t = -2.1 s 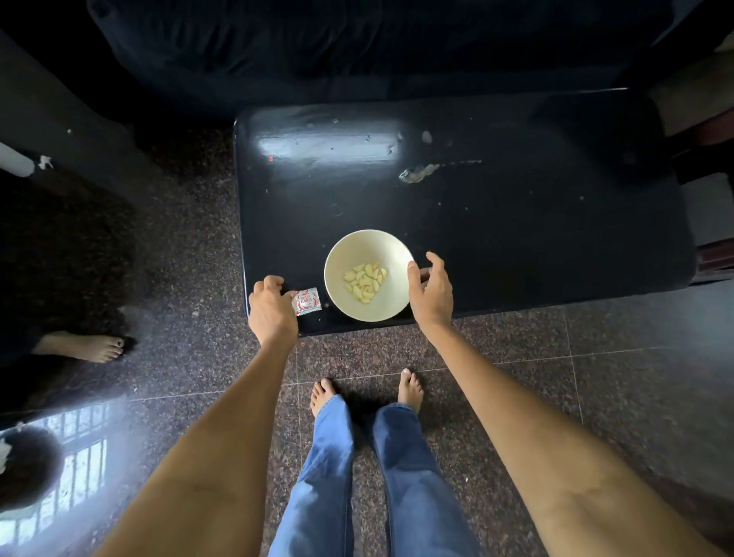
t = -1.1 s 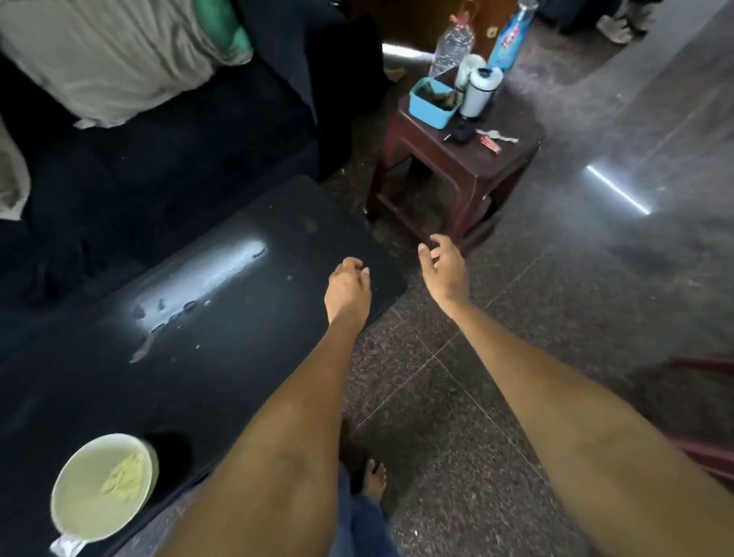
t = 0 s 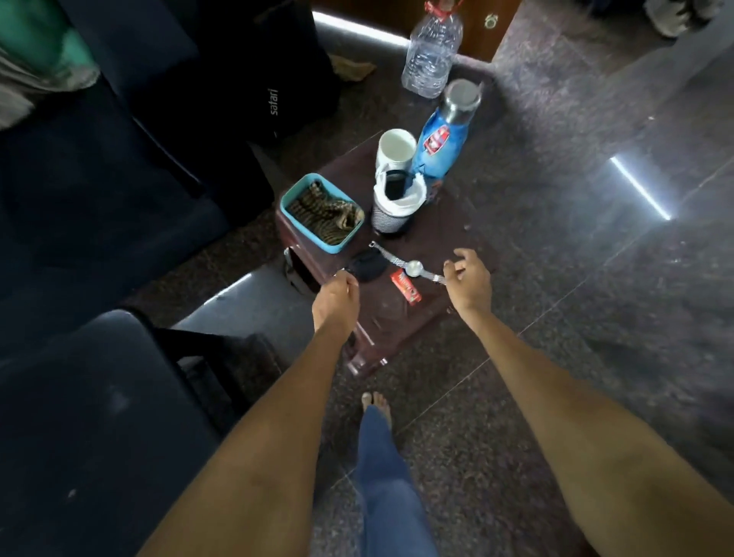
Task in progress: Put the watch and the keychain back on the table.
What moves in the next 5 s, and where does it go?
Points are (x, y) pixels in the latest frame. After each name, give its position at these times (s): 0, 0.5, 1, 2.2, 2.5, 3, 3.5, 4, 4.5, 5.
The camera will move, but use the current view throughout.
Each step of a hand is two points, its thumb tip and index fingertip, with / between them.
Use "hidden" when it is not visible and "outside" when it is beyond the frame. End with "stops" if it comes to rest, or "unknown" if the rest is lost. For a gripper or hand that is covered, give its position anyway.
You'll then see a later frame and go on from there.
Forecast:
silver wristwatch: (414, 269) (417, 264) (417, 248) (184, 466) (188, 484) (169, 471) (163, 478) (175, 477) (171, 472) (171, 472)
black keychain case with clip: (367, 264) (375, 259) (357, 280) (148, 512) (172, 509) (165, 507) (157, 500) (160, 504) (150, 512) (150, 512)
left hand: (352, 283)/(353, 284) (375, 272)/(364, 248) (359, 294)/(343, 264) (150, 528)/(131, 499) (172, 529)/(153, 492) (167, 525)/(146, 490) (161, 516)/(139, 483) (164, 519)/(141, 484) (139, 494)/(118, 460) (238, 357)/(230, 329)
right hand: (448, 263)/(456, 253) (411, 270)/(416, 257) (413, 251)/(416, 238) (195, 476)/(196, 473) (195, 498)/(203, 493) (176, 490)/(189, 476) (171, 479)/(175, 461) (174, 481)/(167, 458) (148, 455)/(156, 435) (307, 327)/(311, 318)

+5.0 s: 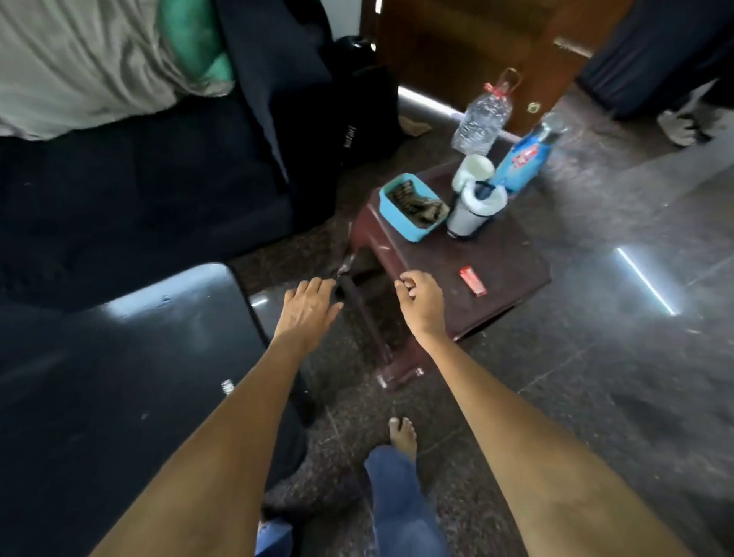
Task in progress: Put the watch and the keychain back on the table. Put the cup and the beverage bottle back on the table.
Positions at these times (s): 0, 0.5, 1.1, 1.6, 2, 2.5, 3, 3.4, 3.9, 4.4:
black patterned cup with white lining: (476, 208) (476, 208) (472, 208) (439, 248) (218, 336) (87, 384) (81, 382) (9, 418) outside outside
blue bottle with steel cap: (526, 158) (526, 158) (524, 159) (503, 181) (289, 256) (177, 277) (187, 277) (191, 288) stops
left hand: (340, 299)/(332, 277) (466, 241)/(447, 214) (492, 222)/(472, 177) (458, 265)/(430, 214) (234, 361)/(186, 313) (113, 398)/(47, 367) (117, 393)/(50, 365) (63, 418)/outside outside outside
right hand: (400, 286)/(402, 281) (516, 218)/(542, 208) (508, 170)/(537, 154) (485, 190)/(524, 163) (259, 279)/(297, 241) (150, 307)/(176, 264) (153, 320)/(196, 261) (78, 392)/(97, 376) outside outside

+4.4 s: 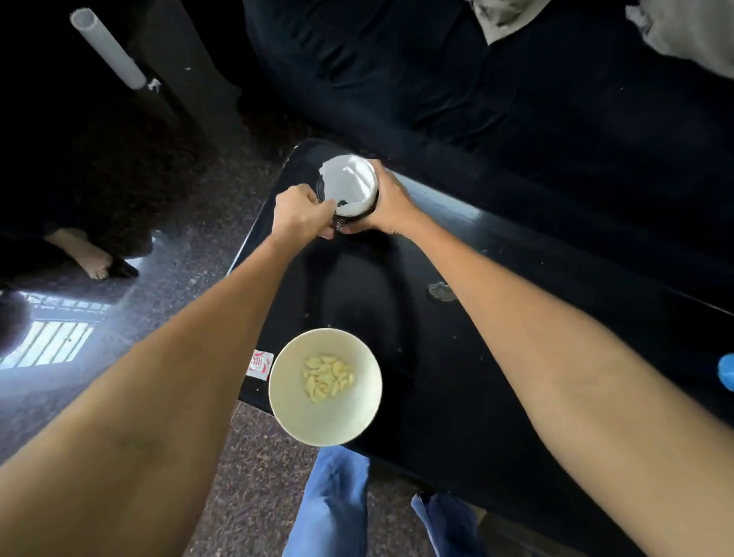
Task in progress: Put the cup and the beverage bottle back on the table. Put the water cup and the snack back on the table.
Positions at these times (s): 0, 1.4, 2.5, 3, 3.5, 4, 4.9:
white mug: outside outside outside outside outside outside (685, 378)
left hand: (325, 202)/(318, 204) (546, 339)/(539, 311) outside outside outside outside (675, 384)/(665, 379)
right hand: (340, 230)/(355, 167) (588, 351)/(586, 339) outside outside outside outside outside

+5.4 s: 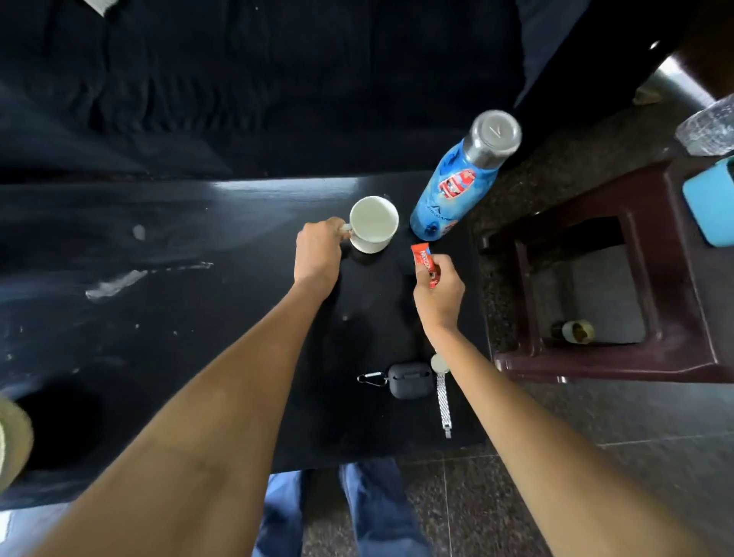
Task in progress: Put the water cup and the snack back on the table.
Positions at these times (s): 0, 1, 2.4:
small red snack packet: (425, 262) (320, 259) (325, 250)
left hand: (329, 235)/(339, 238) (280, 251)/(284, 242) (302, 289)/(304, 276)
right hand: (423, 267)/(423, 265) (331, 271)/(331, 265) (336, 274)/(339, 280)

